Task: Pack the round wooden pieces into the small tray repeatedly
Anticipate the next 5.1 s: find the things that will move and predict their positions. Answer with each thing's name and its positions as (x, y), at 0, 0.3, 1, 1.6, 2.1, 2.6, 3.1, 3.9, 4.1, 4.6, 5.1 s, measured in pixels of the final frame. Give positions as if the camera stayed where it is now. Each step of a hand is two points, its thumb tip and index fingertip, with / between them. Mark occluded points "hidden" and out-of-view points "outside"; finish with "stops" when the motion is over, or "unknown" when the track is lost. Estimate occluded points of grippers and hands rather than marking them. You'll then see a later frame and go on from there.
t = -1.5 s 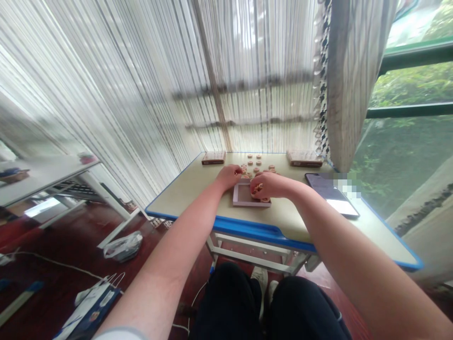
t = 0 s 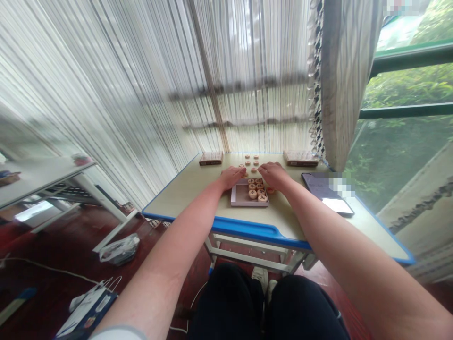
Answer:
round wooden chess piece: hidden hidden (236, 171) (233, 171) (235, 169) (239, 167) (253, 173) (244, 189) (244, 196) stops
left hand: (245, 169)/(246, 175) (244, 166)/(246, 173) (243, 168)/(238, 177) (236, 175)/(235, 173) (237, 170)/(236, 168) (241, 169)/(239, 166) (243, 171)/(240, 168) (229, 164)/(230, 162) (232, 167)/(234, 165) (233, 167)/(235, 166) (234, 170)/(236, 168)
right hand: (258, 168)/(258, 171) (257, 169)/(258, 172) (259, 168)/(259, 171) (258, 169)/(259, 171) (257, 170)/(258, 171) (255, 170)/(256, 170) (251, 174)/(250, 171) (246, 192)/(243, 187) (246, 199)/(243, 195) (246, 199)/(243, 197) (249, 199)/(245, 199)

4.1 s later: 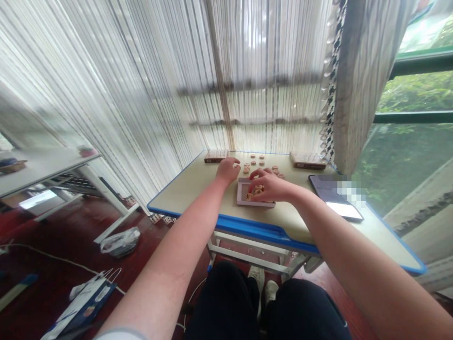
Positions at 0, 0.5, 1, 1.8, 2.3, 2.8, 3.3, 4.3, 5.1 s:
round wooden chess piece: (250, 195) (251, 197) (251, 197) (256, 197) (257, 197) stops
round wooden chess piece: (247, 166) (247, 166) (247, 166) hidden hidden (247, 168) (248, 167) (250, 165) (262, 189)
left hand: (239, 165)/(240, 164) (240, 166)/(241, 164) (241, 168)/(242, 167) (245, 171)/(245, 171) (244, 171)/(245, 172) (251, 169)/(252, 167) unknown
right hand: (253, 199)/(249, 195) (253, 198)/(249, 197) (255, 198)/(251, 199) (261, 193)/(253, 200) (263, 194)/(255, 202) (280, 162)/(277, 149) (272, 169)/(267, 165) (261, 171)/(258, 164) (262, 192)/(263, 188)

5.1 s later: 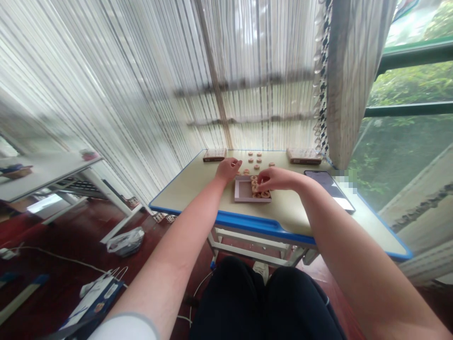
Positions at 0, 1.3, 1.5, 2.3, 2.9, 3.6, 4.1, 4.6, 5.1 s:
round wooden chess piece: (258, 186) (255, 193) (255, 192) (268, 193) stops
round wooden chess piece: (272, 164) (272, 164) (272, 164) (272, 164) (271, 168) (246, 174) (241, 184) stops
left hand: (241, 162)/(239, 166) (238, 166)/(238, 167) (238, 167)/(237, 168) (232, 161)/(233, 161) (232, 167)/(237, 167) (236, 170)/(237, 175) (238, 174)/(240, 178) (236, 169)/(237, 172) (236, 169)/(237, 171)
right hand: (258, 188)/(259, 186) (261, 197)/(255, 194) (259, 191)/(254, 189) (279, 167)/(276, 160) (270, 170)/(269, 168) (247, 179)/(244, 174) (243, 189)/(243, 187) (241, 184)/(241, 185) (241, 185)/(239, 185)

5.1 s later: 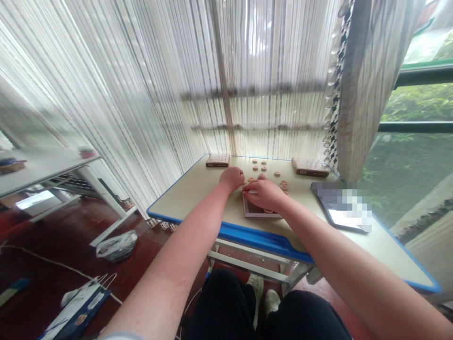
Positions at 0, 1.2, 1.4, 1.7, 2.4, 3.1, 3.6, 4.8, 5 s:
round wooden chess piece: (255, 169) (255, 169) (255, 169) (255, 169) (241, 166) (250, 174) (260, 167) (262, 167) (264, 169)
left hand: (241, 176)/(241, 178) (246, 173)/(249, 171) (257, 166)/(256, 167) (257, 168)/(255, 171) (242, 172)/(243, 167) (254, 177)/(251, 176) (261, 168)/(260, 164) (261, 168)/(260, 167) (253, 165)/(252, 164)
right hand: (247, 194)/(244, 194) (283, 172)/(283, 163) (279, 173)/(279, 165) (279, 174)/(278, 166) (277, 173)/(273, 169) (272, 174)/(269, 167) (267, 171)/(266, 167) (264, 168)/(264, 167) (262, 170)/(263, 167)

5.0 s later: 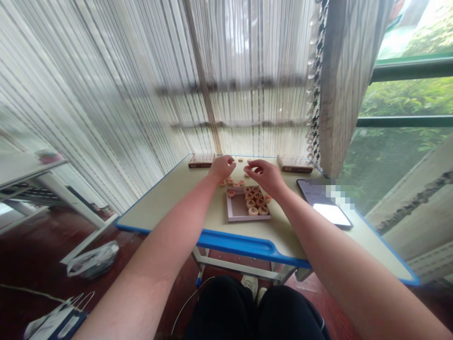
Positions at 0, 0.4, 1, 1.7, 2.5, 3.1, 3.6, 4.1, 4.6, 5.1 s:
round wooden chess piece: (247, 169) (231, 199) stops
left hand: (237, 165)/(236, 163) (230, 169)/(225, 168) (231, 172)/(228, 172) stops
right hand: (245, 170)/(246, 167) (235, 202)/(231, 203) (233, 200)/(230, 201) (233, 201)/(230, 201) (233, 200)/(230, 200) (230, 192)/(231, 191) (232, 191)/(230, 190) (229, 200)/(228, 196) (231, 197)/(229, 195) (232, 200)/(230, 200)

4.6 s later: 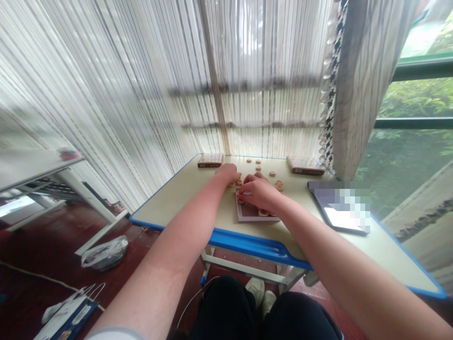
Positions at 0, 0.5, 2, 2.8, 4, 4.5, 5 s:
round wooden chess piece: hidden hidden (274, 175) (275, 173) (240, 189) stops
left hand: (241, 174)/(235, 174) (242, 174)/(235, 176) (252, 174)/(249, 176) (245, 175)/(243, 173) (238, 154)/(241, 159) (238, 161)/(238, 165) (238, 161)/(238, 165)
right hand: (241, 196)/(239, 195) (242, 200)/(240, 199) (275, 177)/(272, 173) (274, 176)/(274, 170) (241, 193)/(240, 189) stops

